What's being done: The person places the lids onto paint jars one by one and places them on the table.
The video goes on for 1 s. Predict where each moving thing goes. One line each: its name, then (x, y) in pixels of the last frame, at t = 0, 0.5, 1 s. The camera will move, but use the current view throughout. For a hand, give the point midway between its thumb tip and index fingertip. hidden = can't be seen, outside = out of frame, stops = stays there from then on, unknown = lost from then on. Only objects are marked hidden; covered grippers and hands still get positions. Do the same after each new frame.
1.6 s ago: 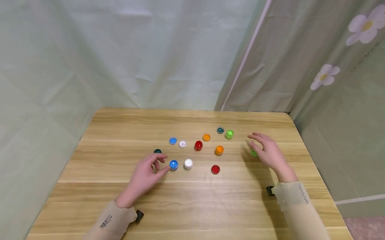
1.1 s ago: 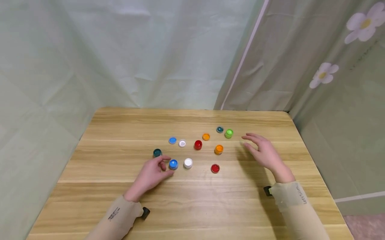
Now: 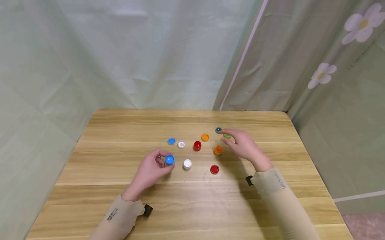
right hand: (213, 136) (178, 137) (164, 139)

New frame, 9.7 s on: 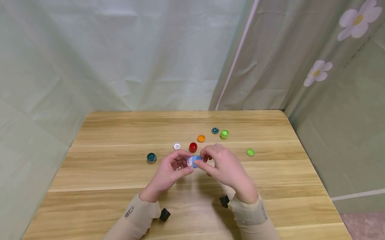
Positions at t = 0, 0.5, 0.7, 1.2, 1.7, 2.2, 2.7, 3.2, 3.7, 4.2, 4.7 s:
blue paint jar: (190, 162) (188, 159) (187, 159) (188, 160) (189, 160) (189, 160) (187, 162) (169, 153) (139, 145) (133, 145) (131, 145)
blue jar lid: (198, 161) (195, 158) (194, 158) (195, 160) (196, 160) (196, 159) (193, 159) (170, 148) (138, 141) (132, 141) (130, 141)
left hand: (186, 162) (184, 159) (183, 159) (184, 160) (185, 161) (185, 162) (184, 162) (165, 152) (135, 141) (128, 142) (126, 143)
right hand: (191, 163) (189, 158) (188, 161) (189, 162) (189, 162) (189, 162) (187, 162) (192, 153) (194, 153) stops

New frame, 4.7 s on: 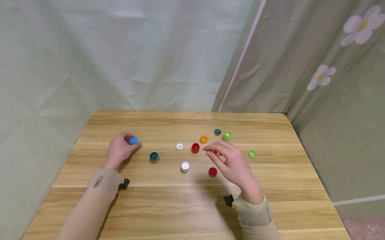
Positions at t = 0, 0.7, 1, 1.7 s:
right hand: (199, 153) (199, 153) (199, 153) (220, 144)

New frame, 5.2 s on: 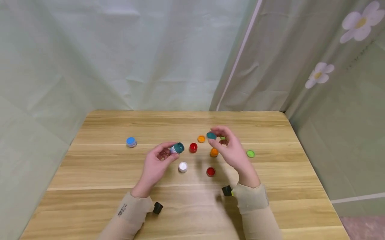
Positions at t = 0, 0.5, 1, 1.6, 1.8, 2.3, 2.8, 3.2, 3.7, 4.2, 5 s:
dark teal paint jar: (177, 149) (181, 151) (182, 151) (184, 154) stops
dark teal jar lid: (211, 135) (201, 145) (194, 149) (191, 153) (191, 153) (190, 155) stops
left hand: (171, 150) (173, 152) (174, 152) (176, 154) (176, 155) (177, 156) (178, 157) (178, 157) (179, 158) (180, 159) (178, 156)
right hand: (203, 136) (192, 146) (187, 151) (184, 155) (183, 155) (183, 157) (184, 158) (182, 159) (182, 160) (189, 158) (183, 158)

